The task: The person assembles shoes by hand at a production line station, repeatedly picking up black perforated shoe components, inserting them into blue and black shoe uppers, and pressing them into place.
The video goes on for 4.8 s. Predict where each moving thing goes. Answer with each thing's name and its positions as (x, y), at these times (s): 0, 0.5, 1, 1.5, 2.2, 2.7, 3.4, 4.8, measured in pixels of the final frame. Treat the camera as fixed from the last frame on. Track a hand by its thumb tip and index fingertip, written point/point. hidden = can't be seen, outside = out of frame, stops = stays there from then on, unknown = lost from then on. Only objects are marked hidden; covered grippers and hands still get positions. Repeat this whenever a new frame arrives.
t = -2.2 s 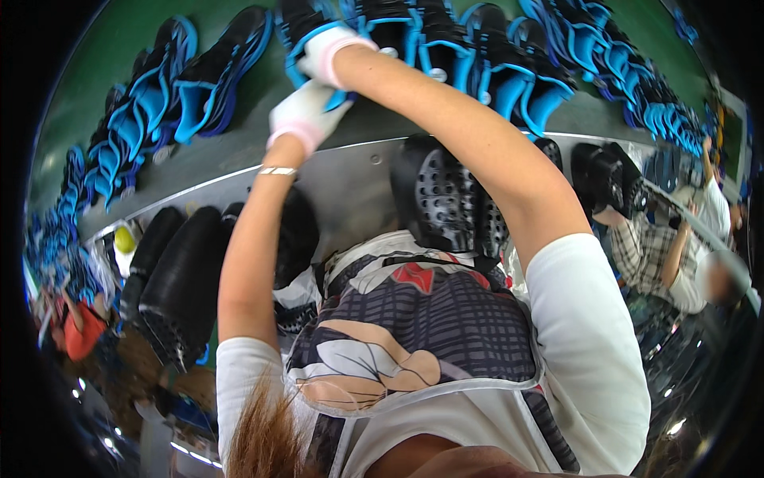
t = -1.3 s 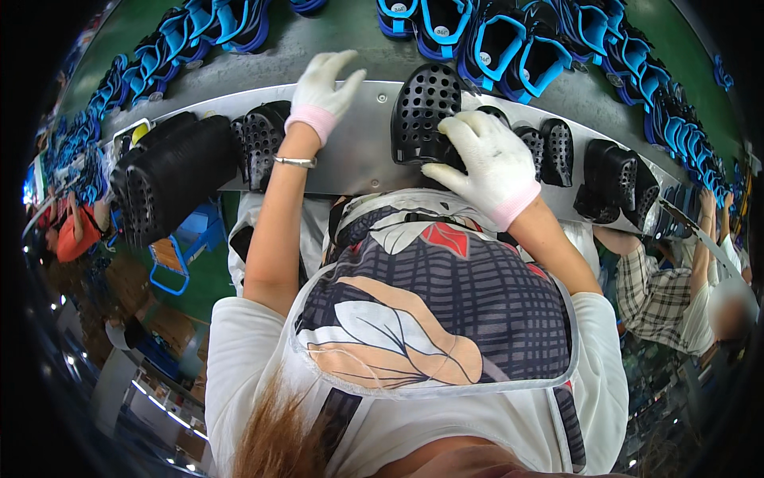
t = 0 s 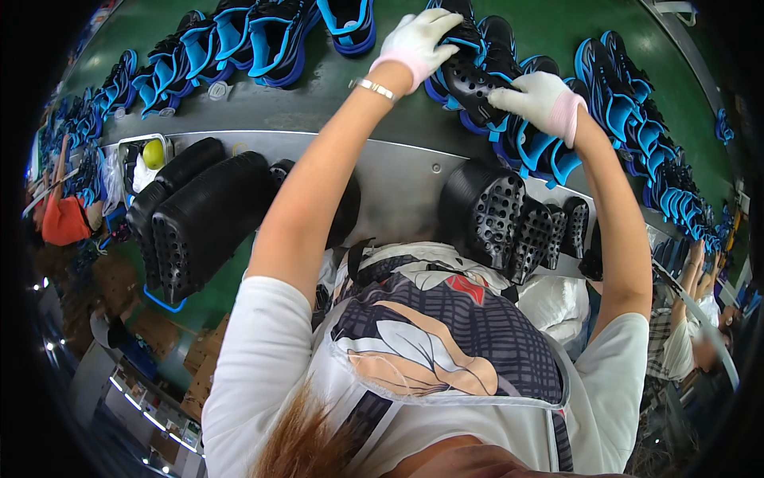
black and blue sneaker: (451, 50) (444, 56) (432, 45) (378, 53) (370, 66) stops
black and blue sneaker: (498, 57) (498, 57) (498, 57) (498, 57) (498, 57) (498, 57) (463, 78) (402, 66)
black perforated shoe insert: (472, 87) (456, 57) hidden hidden hidden hidden hidden hidden
black perforated shoe insert: (531, 239) (531, 239) (531, 239) (531, 239) (532, 235) (479, 160) (482, 101) hidden
left hand: (455, 43)/(456, 20) (452, 20)/(444, 20) (438, 98)/(440, 94) (393, 77)/(382, 59) (452, 150)/(447, 125) (484, 146)/(501, 137) (471, 55)/(471, 42) (423, 95)/(412, 85)
right hand: (491, 98)/(520, 110) (451, 54)/(467, 60) (444, 41)/(450, 45) (549, 170)/(548, 161) (517, 278)/(534, 256) (512, 235)/(525, 188) (504, 121)/(519, 133) (499, 88)/(500, 85)

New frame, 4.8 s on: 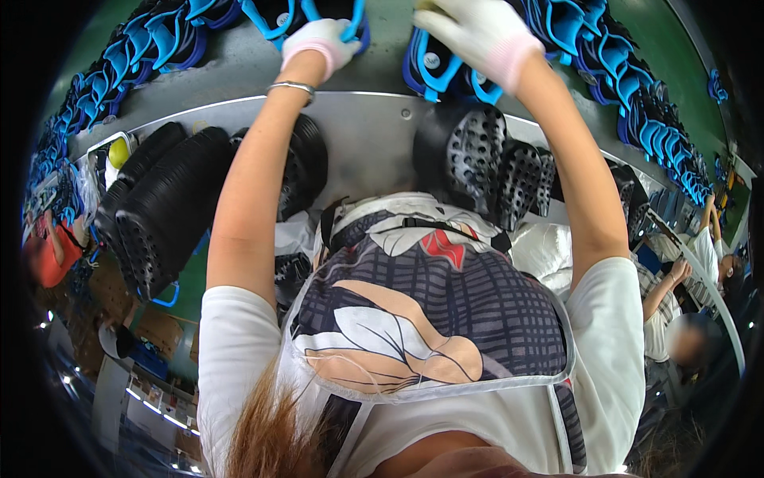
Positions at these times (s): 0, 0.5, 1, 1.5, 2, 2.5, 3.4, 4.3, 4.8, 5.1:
black and blue sneaker: (335, 18) (306, 19) stops
black and blue sneaker: (432, 57) (432, 57) (432, 57) (432, 57) (416, 6) outside outside (423, 23) (322, 13) (322, 13)
black perforated shoe insert: (476, 155) (462, 150) (412, 160) (400, 92) (441, 56) (416, 5) hidden hidden hidden hidden
black perforated shoe insert: (518, 185) (518, 185) (518, 185) (518, 185) (518, 185) (518, 185) (518, 185) (518, 185) (524, 189) (540, 186)
left hand: (360, 43)/(349, 36) (376, 85)/(361, 63) (390, 102)/(435, 85) (375, 38)/(392, 38) (397, 71)/(398, 58) (420, 49)/(419, 40) outside/(368, 5) (443, 54)/(436, 39) (423, 77)/(416, 52) (490, 117)/(496, 86)
right hand: (424, 17)/(430, 16) (466, 206)/(485, 170) (461, 236)/(472, 168) (422, 129)/(458, 113) (461, 78)/(485, 76) outside/(432, 5) (509, 24)/(506, 5) (509, 227)/(531, 192) (511, 228)/(532, 197) (538, 235)/(564, 195)

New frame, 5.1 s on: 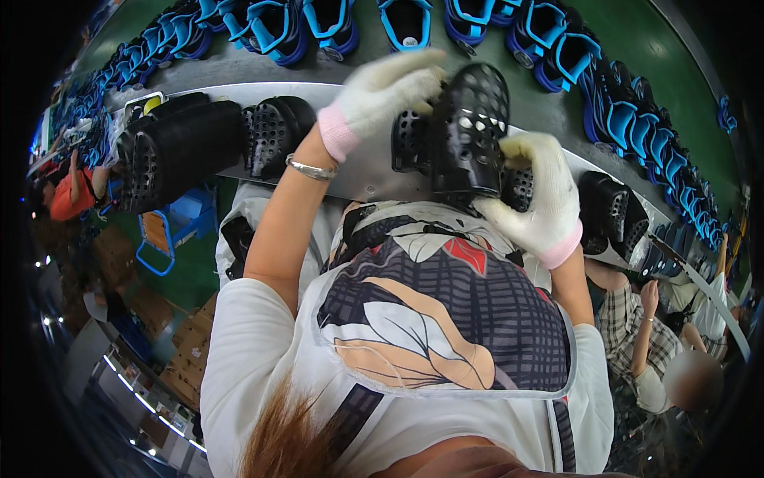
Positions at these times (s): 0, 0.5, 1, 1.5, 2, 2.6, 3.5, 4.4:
black and blue sneaker: (406, 23) (406, 23) (399, 12) (411, 19) outside (342, 5) stops
black and blue sneaker: (469, 19) (469, 19) (469, 19) (469, 19) (469, 19) (454, 9) (423, 25) (419, 13)
black perforated shoe insert: (469, 129) (408, 50) (414, 25) hidden hidden hidden hidden hidden
black perforated shoe insert: (412, 140) (412, 140) (412, 140) (412, 140) (412, 140) (412, 140) (459, 134) (419, 75)
left hand: (422, 75)/(439, 59) (406, 44)/(419, 45) (421, 75)/(414, 48) (422, 70)/(414, 70) (384, 14)/outside outside (428, 73)/(429, 53) (408, 27)/(423, 37)
right hand: (483, 195)/(505, 147) (420, 90)/(453, 80) (415, 30)/(444, 37) (401, 26)/(410, 33) (460, 19)/(465, 26) (464, 176)/(486, 131) (463, 183)/(478, 140) (428, 112)/(451, 94)

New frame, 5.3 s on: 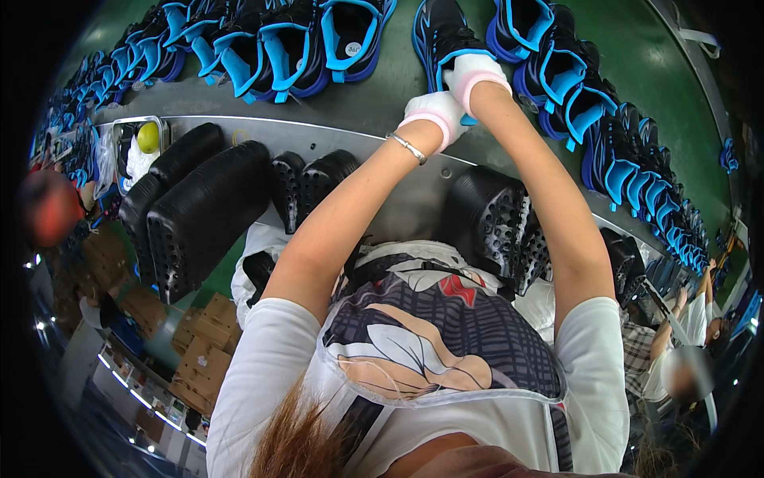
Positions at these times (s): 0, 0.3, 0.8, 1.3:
black and blue sneaker: (448, 51) (447, 52) (411, 37) (479, 56)
left hand: (467, 125)/(451, 113) (455, 125)/(450, 120) (428, 74)/(421, 50) (487, 68)/(492, 40)
right hand: (445, 71)/(460, 74) (454, 60)/(454, 62) (557, 136)/(556, 122) (517, 297)/(546, 268)

